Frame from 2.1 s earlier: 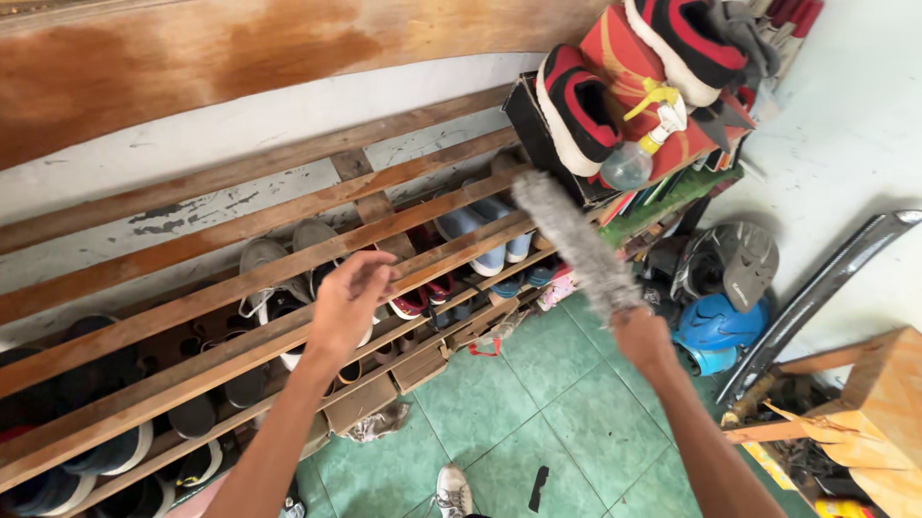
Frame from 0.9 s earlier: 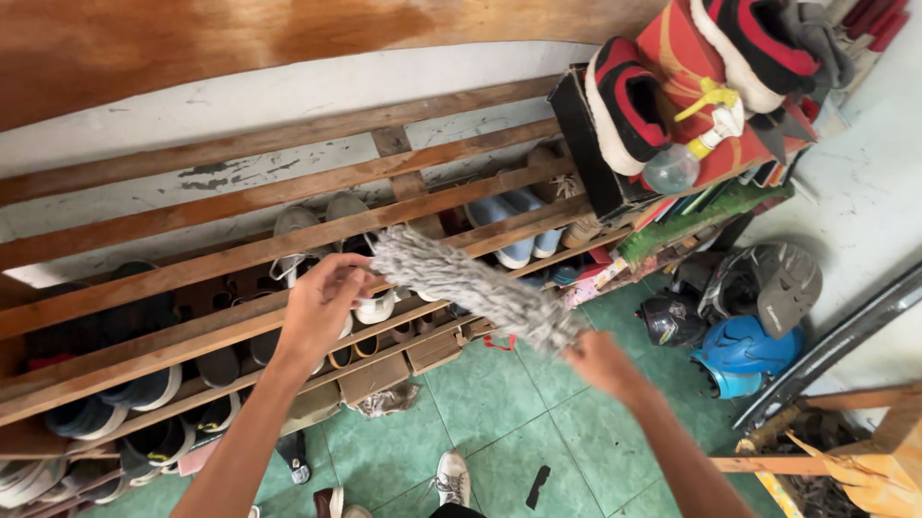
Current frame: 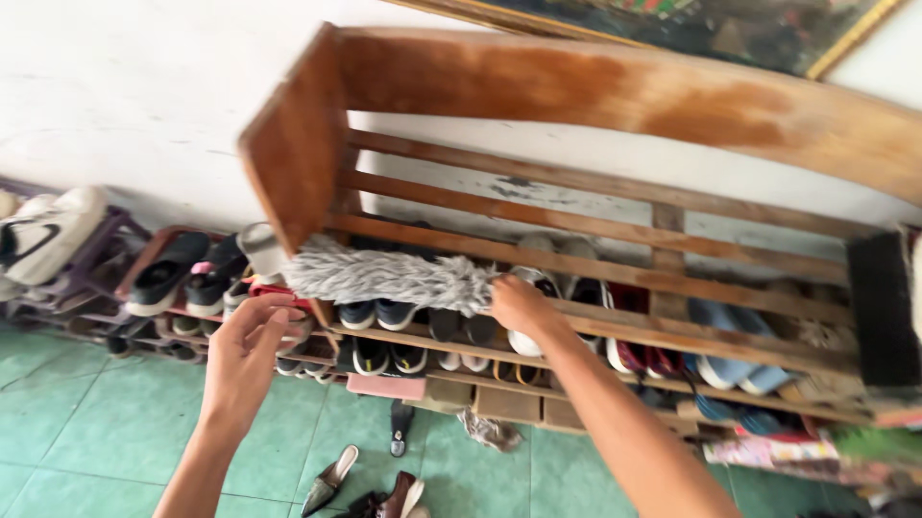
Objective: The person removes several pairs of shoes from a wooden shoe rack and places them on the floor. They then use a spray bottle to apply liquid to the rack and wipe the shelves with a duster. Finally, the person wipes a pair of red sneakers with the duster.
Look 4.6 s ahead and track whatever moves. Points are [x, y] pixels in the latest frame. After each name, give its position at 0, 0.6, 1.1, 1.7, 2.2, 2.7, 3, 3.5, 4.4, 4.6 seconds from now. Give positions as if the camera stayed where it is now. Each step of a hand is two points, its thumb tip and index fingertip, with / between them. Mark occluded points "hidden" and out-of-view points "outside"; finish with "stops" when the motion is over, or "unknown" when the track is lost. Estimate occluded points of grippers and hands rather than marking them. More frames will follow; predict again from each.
gray fluffy duster: [392, 281] [435, 257] [420, 271] [451, 257] [483, 263] [486, 272] [492, 252] [466, 279] [463, 301] [452, 275]
left hand: [283, 315]/[293, 301] [299, 297]/[308, 283] [319, 312]/[323, 294] [308, 332]/[313, 314] [312, 328]/[319, 312] [348, 315]/[353, 301] [333, 321]/[335, 304] [316, 329]/[322, 314] [340, 239]/[368, 256] [330, 249]/[351, 238]
right hand: [499, 302]/[502, 296] [511, 307]/[520, 305] [514, 295]/[519, 300] [535, 267]/[546, 269] [578, 273]/[584, 277] [574, 307]/[578, 312] [590, 294]/[591, 299] [560, 298]/[569, 308] [566, 333]/[554, 334] [558, 323]/[559, 333]

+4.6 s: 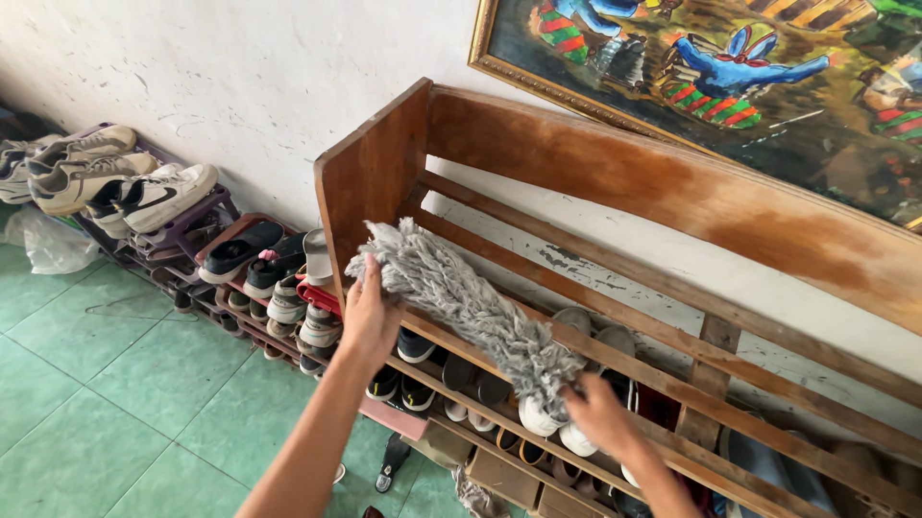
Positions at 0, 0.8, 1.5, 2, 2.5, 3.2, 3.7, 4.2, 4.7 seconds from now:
gray fluffy duster: [470, 314] [467, 297] [479, 292] [413, 265] [396, 269] [573, 371] [799, 477] [774, 516] [805, 468]
left hand: [366, 258]/[388, 254] [411, 244]/[414, 224] [311, 254]/[344, 246] [237, 264]/[293, 270] [268, 264]/[317, 275] [463, 282]/[486, 303] [576, 327]/[583, 336] [658, 356]/[662, 366] [686, 365]/[691, 374]
right hand: [562, 394]/[562, 405] [546, 394]/[539, 402] [482, 367]/[480, 377] [433, 341]/[435, 363] [400, 346]/[406, 354] [609, 480]/[615, 489] outside outside outside

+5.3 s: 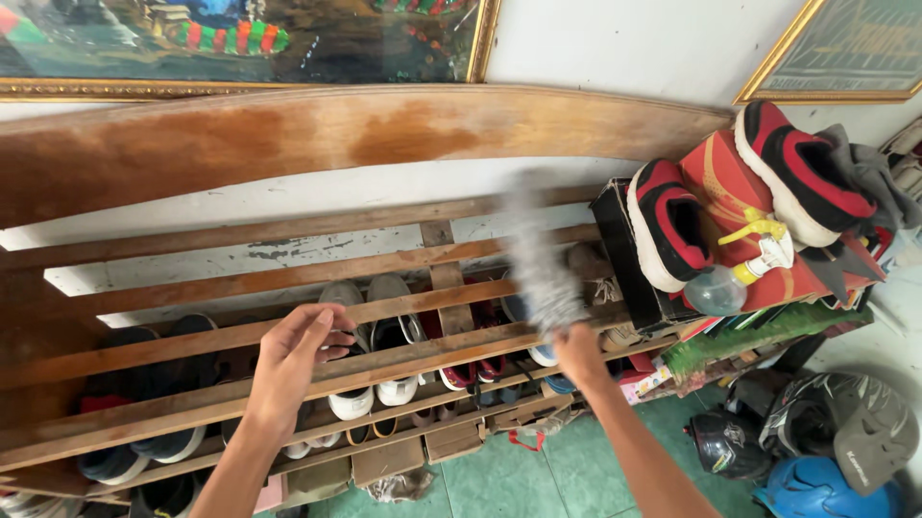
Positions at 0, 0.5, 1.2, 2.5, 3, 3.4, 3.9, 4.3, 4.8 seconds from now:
gray fluffy duster: [540, 259] [391, 327] [272, 403] [163, 312] [108, 464] outside [216, 341] [299, 338] [388, 389]
left hand: [325, 315]/[345, 314] [261, 348]/[284, 342] [3, 469]/[44, 447] outside outside outside outside outside/[5, 505] [288, 366]/[308, 363]
right hand: [561, 329]/[565, 331] [489, 365]/[492, 359] [385, 411]/[393, 403] [278, 368]/[290, 378] [239, 438]/[235, 440] [268, 460]/[263, 451] [303, 399]/[310, 409] [383, 408]/[396, 403] [478, 451]/[486, 444]

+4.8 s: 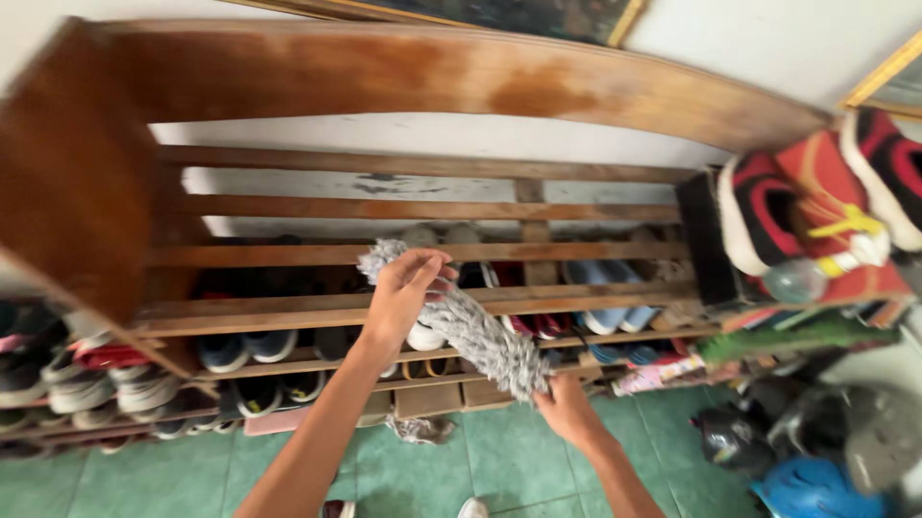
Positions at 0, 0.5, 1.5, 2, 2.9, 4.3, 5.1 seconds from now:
gray fluffy duster: [461, 321] [566, 303] [640, 234] [591, 229] [336, 220] [566, 33] [441, 94]
left hand: [435, 260]/[446, 262] [518, 271]/[524, 272] [565, 276]/[566, 275] [482, 286]/[486, 282] [144, 322]/[178, 310] [429, 181]/[441, 183] [319, 196]/[325, 188]
right hand: [540, 387]/[546, 383] [619, 376]/[620, 375] [627, 299]/[629, 299] [589, 291]/[585, 306] [341, 299]/[347, 302] [637, 143]/[639, 133] [546, 89]/[539, 82]

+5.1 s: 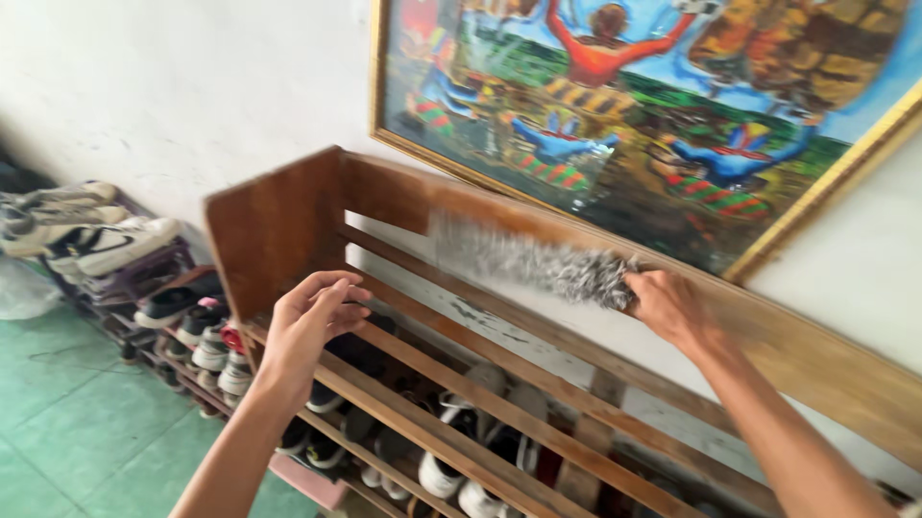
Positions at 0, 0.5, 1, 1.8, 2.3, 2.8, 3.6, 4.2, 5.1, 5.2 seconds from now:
gray fluffy duster: [536, 263] [457, 196] [441, 165] [484, 186] [587, 275] [664, 283] [811, 336] [746, 427] outside outside
left hand: [341, 282]/[358, 280] [244, 218]/[268, 217] [213, 183]/[237, 185] [255, 218]/[275, 219] [384, 255]/[399, 257] [471, 320]/[483, 323] [610, 358]/[620, 365] [502, 343]/[514, 351] [538, 400]/[522, 432] [570, 417]/[541, 450]
right hand: [639, 297]/[635, 288] [550, 229]/[548, 229] [521, 207]/[521, 203] [567, 254]/[573, 249] [706, 311]/[708, 302] [769, 396]/[783, 392] [700, 425]/[685, 428] [636, 416]/[615, 421] outside outside

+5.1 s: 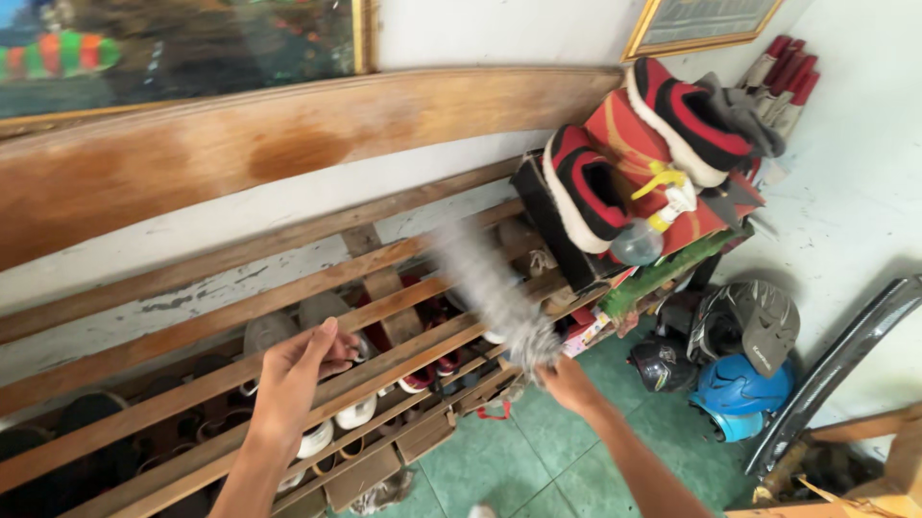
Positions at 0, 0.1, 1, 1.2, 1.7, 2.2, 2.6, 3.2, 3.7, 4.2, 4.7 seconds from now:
gray fluffy duster: [494, 298] [473, 304] [558, 260] [546, 271] [427, 238] [263, 457] [311, 372] [314, 370] [232, 482] [262, 439] [271, 414]
red and black sneaker: [583, 189] [583, 189] [575, 172] [545, 101] [280, 394] outside outside outside outside outside outside
left hand: [327, 321]/[343, 355] [362, 304]/[369, 349] [574, 129]/[587, 137] [549, 110]/[560, 103] [290, 383]/[256, 356] outside outside outside outside outside outside
right hand: [534, 357]/[538, 353] [553, 357]/[560, 349] [629, 295]/[624, 281] [615, 312]/[604, 289] [503, 352]/[494, 344] [413, 474]/[408, 464] [402, 462]/[394, 453] [415, 412]/[417, 410] [383, 449]/[374, 441] [404, 452]/[408, 447] [402, 445]/[405, 446]

